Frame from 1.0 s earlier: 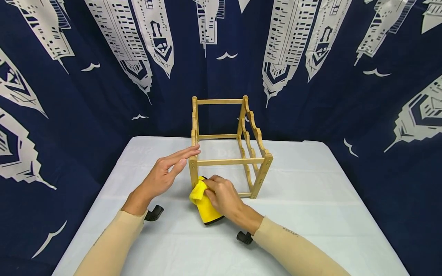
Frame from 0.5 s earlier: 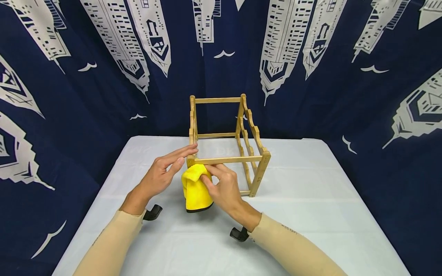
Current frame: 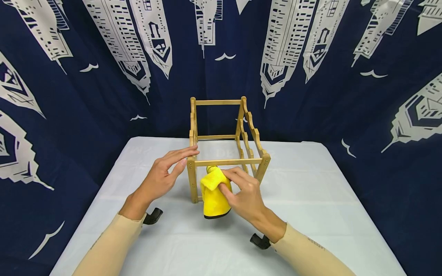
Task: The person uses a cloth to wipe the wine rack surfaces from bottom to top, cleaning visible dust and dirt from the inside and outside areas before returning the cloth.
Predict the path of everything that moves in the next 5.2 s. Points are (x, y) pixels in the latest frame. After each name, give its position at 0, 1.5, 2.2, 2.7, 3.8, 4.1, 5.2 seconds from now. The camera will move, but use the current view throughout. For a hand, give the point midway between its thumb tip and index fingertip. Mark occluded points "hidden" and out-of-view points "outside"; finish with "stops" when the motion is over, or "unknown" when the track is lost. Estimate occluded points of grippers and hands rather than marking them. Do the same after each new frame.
wooden wine rack: (224, 148) (224, 149) (218, 152) (221, 155) (219, 154) (221, 155) (234, 157)
yellow cloth with black trim: (215, 193) (291, 175) (287, 175) (285, 176) (280, 169) (282, 163) (283, 177)
left hand: (198, 157) (214, 162) (193, 159) (197, 162) (237, 178) (224, 178) (197, 163)
right hand: (224, 178) (311, 160) (300, 161) (297, 162) (292, 156) (294, 150) (292, 162)

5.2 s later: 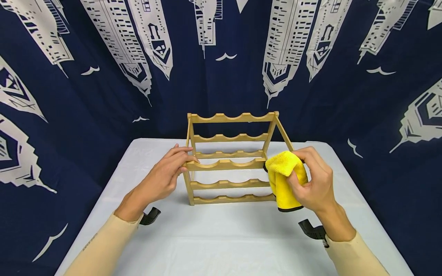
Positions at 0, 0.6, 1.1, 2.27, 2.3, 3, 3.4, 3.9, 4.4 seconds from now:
yellow cloth with black trim: (285, 179) (281, 164) (234, 151) (205, 160) (204, 160) (209, 168) (224, 167) (273, 166) (262, 164)
right hand: (294, 164) (293, 148) (237, 137) (204, 158) (203, 158) (210, 165) (225, 164) (274, 162) (262, 165)

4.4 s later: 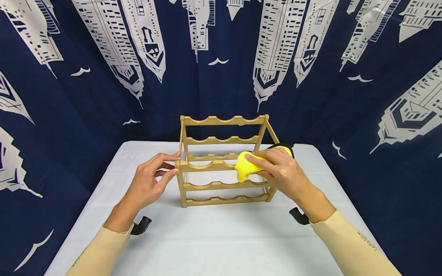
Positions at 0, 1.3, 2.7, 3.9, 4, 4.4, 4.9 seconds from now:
yellow cloth with black trim: (254, 164) (200, 165) (265, 169) (208, 167) (198, 169) (199, 170) (240, 168)
right hand: (254, 165) (200, 169) (269, 168) (208, 165) (198, 167) (200, 168) (241, 166)

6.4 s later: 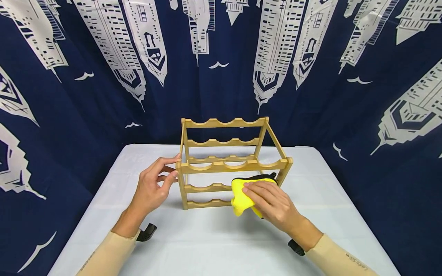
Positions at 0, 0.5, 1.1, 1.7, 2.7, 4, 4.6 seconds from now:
yellow cloth with black trim: (248, 194) (244, 188) (242, 189) (212, 189) (210, 191) (251, 186) (248, 187)
right hand: (250, 196) (243, 186) (243, 186) (213, 187) (211, 189) (255, 185) (251, 186)

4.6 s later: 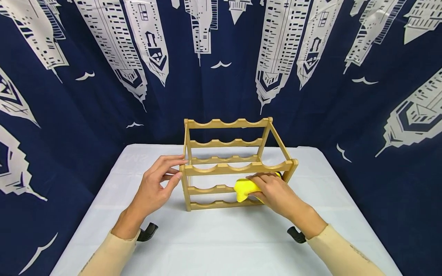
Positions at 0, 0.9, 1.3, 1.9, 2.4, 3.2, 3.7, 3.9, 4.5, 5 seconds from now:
yellow cloth with black trim: (250, 189) (209, 190) (199, 191) (217, 193) (235, 192) (241, 190) (201, 191) (200, 192) (210, 192) (229, 191)
right hand: (253, 188) (211, 189) (198, 189) (217, 192) (237, 188) (239, 189) (199, 190) (199, 190) (211, 191) (230, 189)

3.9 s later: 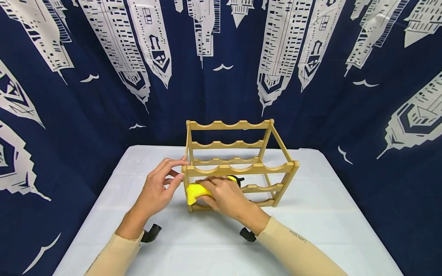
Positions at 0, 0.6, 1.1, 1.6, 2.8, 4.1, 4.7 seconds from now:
yellow cloth with black trim: (202, 192) (212, 193) (231, 192) (260, 191) (235, 208) (206, 211) (222, 209)
right hand: (201, 191) (213, 192) (232, 190) (263, 190) (234, 207) (208, 206) (225, 204)

